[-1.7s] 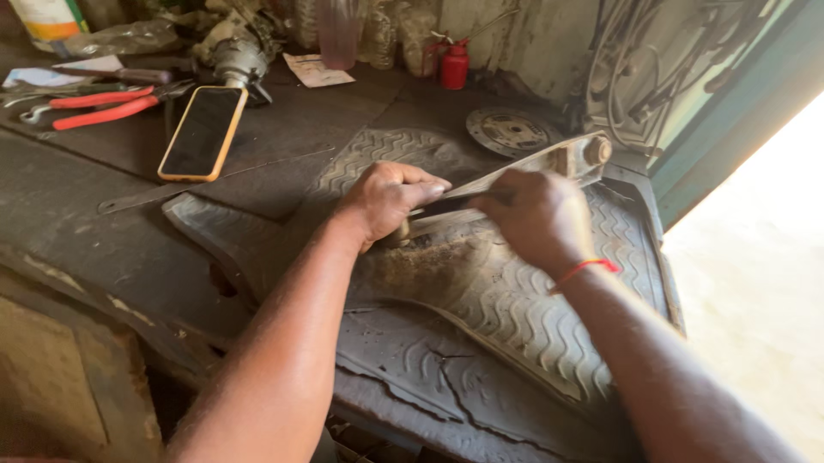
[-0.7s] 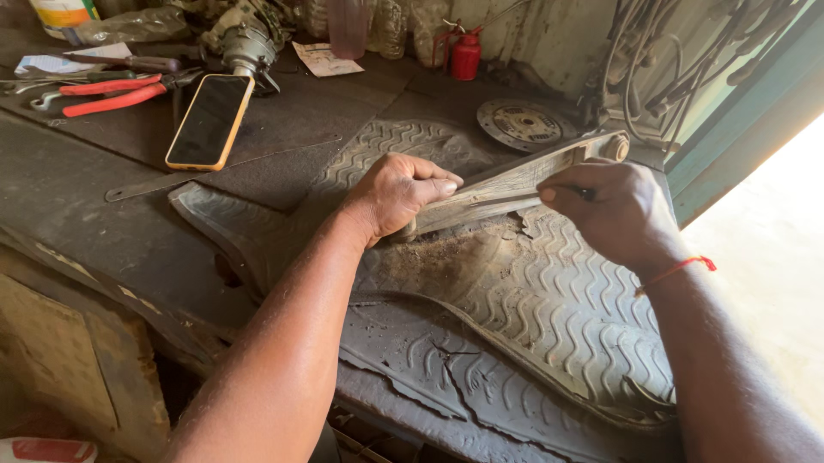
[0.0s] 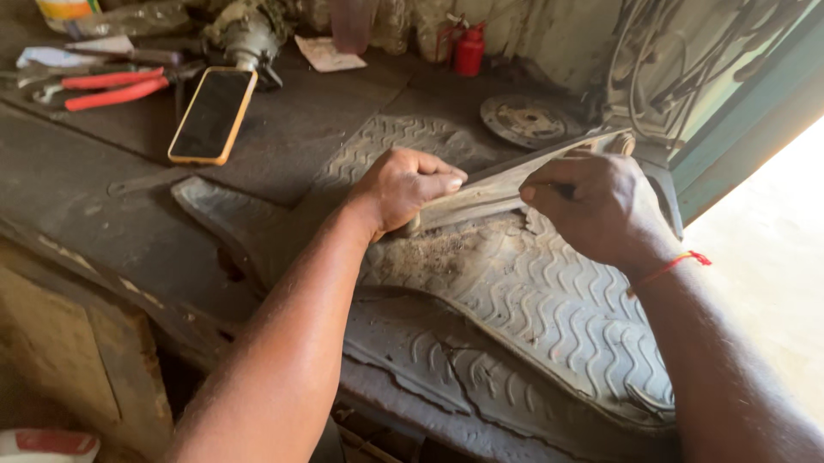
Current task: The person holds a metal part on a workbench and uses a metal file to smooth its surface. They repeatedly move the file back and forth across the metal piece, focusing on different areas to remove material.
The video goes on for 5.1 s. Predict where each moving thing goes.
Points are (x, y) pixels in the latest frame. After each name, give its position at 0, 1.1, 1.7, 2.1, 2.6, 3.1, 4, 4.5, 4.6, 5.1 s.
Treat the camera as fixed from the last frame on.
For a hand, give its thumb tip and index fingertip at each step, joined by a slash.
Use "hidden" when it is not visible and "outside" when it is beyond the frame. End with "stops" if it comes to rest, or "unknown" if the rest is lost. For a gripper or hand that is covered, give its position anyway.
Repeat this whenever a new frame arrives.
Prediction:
long grey metal arm part: (509, 184) (516, 179) (514, 183) (524, 190) (519, 193) (518, 199) (520, 189) (505, 200) stops
flat dark metal file: (541, 185) (515, 197) (522, 189) (650, 157) (597, 231) (580, 234) (554, 238) (575, 249) (573, 241) (532, 261)
left hand: (454, 185)/(459, 182) (454, 183)/(460, 180) (455, 184)/(462, 180) (454, 181)/(458, 173) (469, 212)/(451, 189) (471, 220)/(459, 192) (471, 218)/(457, 168) (462, 169)/(447, 174) (470, 185)/(447, 177) (438, 224)/(446, 190)
right hand: (519, 197)/(524, 189) (497, 208)/(502, 201) (544, 196)/(558, 179) (660, 153)/(693, 118) (596, 175)/(595, 157) (558, 161)/(556, 180) (560, 179)/(556, 187) (567, 169)/(556, 181) (553, 178)/(544, 186) (533, 218)/(532, 228)

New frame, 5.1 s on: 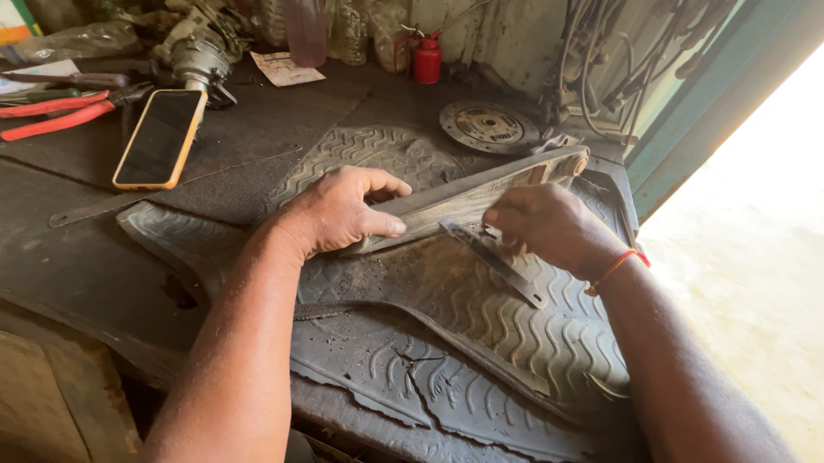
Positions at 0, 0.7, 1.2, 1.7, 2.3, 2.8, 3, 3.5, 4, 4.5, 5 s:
flat dark metal file: (496, 262) (465, 224) hidden hidden (486, 213) (499, 199) (480, 205) (493, 201) (487, 202) (479, 207) (480, 203)
left hand: (397, 232)/(406, 196) (347, 148)/(347, 157) (347, 152)/(348, 158) (346, 150)/(347, 158) (347, 154)/(346, 162) (350, 154)/(350, 161) stops
right hand: (493, 220)/(494, 229) (463, 235)/(458, 213) (445, 374)/(407, 353) (471, 322)/(443, 293) (502, 216)/(490, 203) (511, 205)/(503, 200) (497, 210)/(491, 203) (507, 204)/(502, 198) (501, 206)/(496, 200) (490, 211)/(485, 205) (490, 207)/(489, 200)

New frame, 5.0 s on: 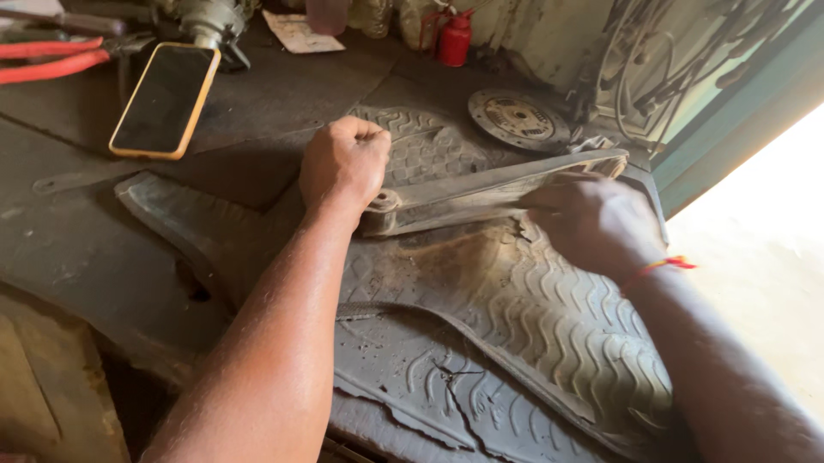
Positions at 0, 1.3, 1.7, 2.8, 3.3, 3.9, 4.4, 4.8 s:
flat dark metal file: (518, 206) (507, 208) (502, 210) (495, 218) (485, 218) (487, 219) (458, 221) (447, 223)
right hand: (530, 212)/(526, 204) (519, 215)/(517, 207) (511, 219)/(505, 210) (513, 226)/(505, 214) (504, 230)/(491, 217) (505, 223)/(499, 214) (482, 232)/(460, 224) (473, 236)/(462, 229)

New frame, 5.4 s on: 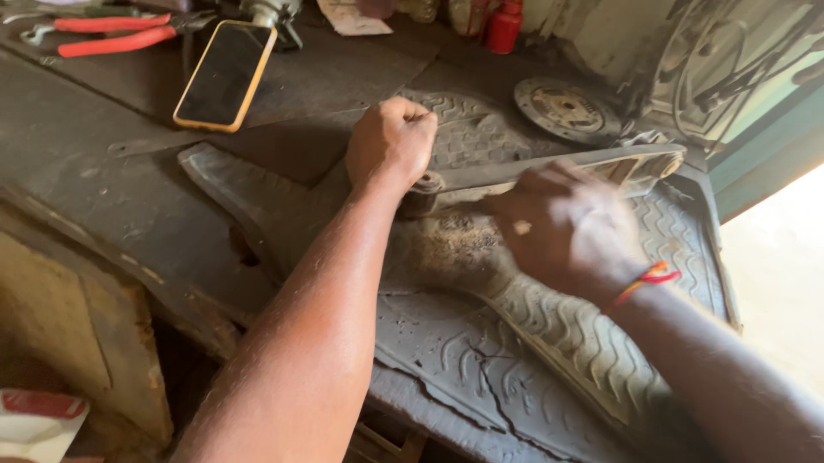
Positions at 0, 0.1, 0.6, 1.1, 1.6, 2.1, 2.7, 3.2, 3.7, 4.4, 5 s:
flat dark metal file: (479, 207) (472, 207) (488, 203) (472, 210) (516, 208) (493, 216) (502, 204) (459, 211) (470, 210) (464, 219) (465, 221)
right hand: (502, 216)/(488, 213) (497, 220)/(488, 210) (508, 213)/(496, 202) (494, 221)/(477, 217) (536, 219)/(528, 201) (515, 234)/(506, 216) (520, 224)/(507, 205) (488, 224)/(472, 216) (494, 224)/(477, 214) (489, 231)/(478, 219) (490, 232)/(477, 218)

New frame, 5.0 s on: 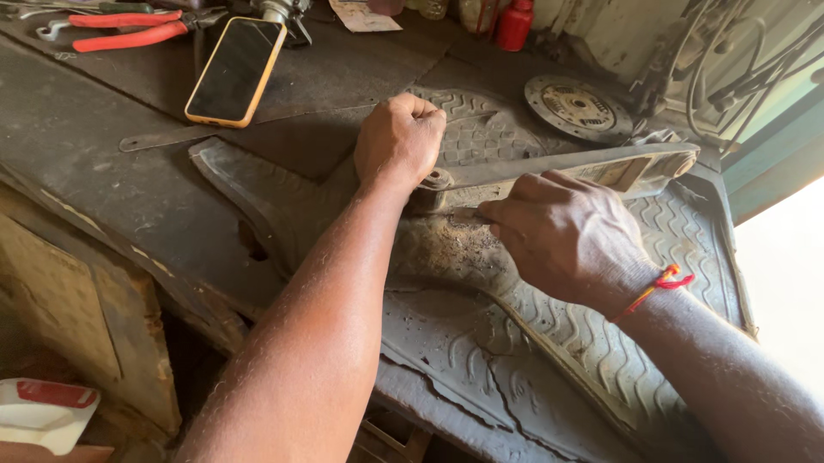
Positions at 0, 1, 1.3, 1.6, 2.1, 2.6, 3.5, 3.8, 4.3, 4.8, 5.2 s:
flat dark metal file: (471, 216) (481, 212) (471, 214) (461, 207) (482, 198) (476, 197) (474, 204) (472, 206) (471, 211) (514, 212) (505, 208)
right hand: (497, 228)/(484, 214) (504, 223)/(488, 210) (493, 224)/(476, 211) (482, 218)/(472, 205) (505, 208)/(504, 200) (486, 213)/(490, 202) (486, 218)/(484, 209) (485, 220)/(482, 213) (487, 223)/(477, 203) (530, 226)/(512, 198) (527, 226)/(499, 195)

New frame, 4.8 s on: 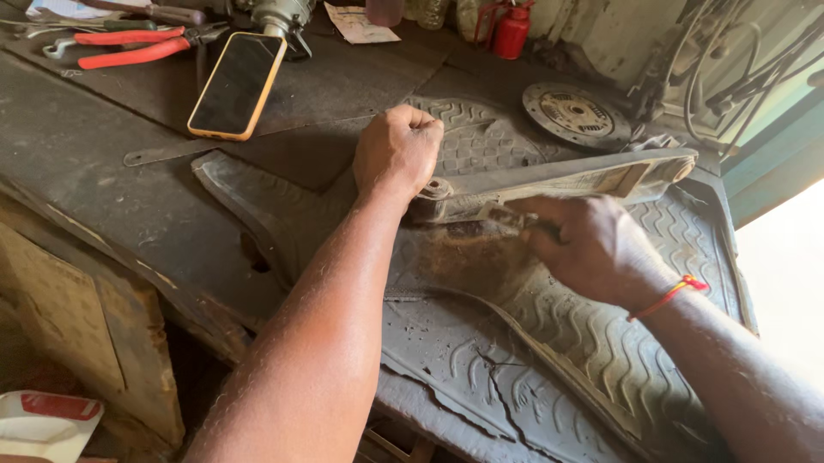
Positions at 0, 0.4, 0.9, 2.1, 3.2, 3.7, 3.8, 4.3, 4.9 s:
flat dark metal file: (512, 217) (503, 214) (474, 215) (472, 224) (504, 207) (518, 200) (527, 198) (531, 198) (486, 210)
right hand: (528, 232)/(510, 204) (525, 231)/(497, 201) (499, 243)/(473, 210) (494, 241)/(481, 214) (535, 224)/(527, 206) (538, 215)/(543, 209) (539, 223)/(538, 201) (559, 222)/(548, 198) (522, 229)/(504, 220)

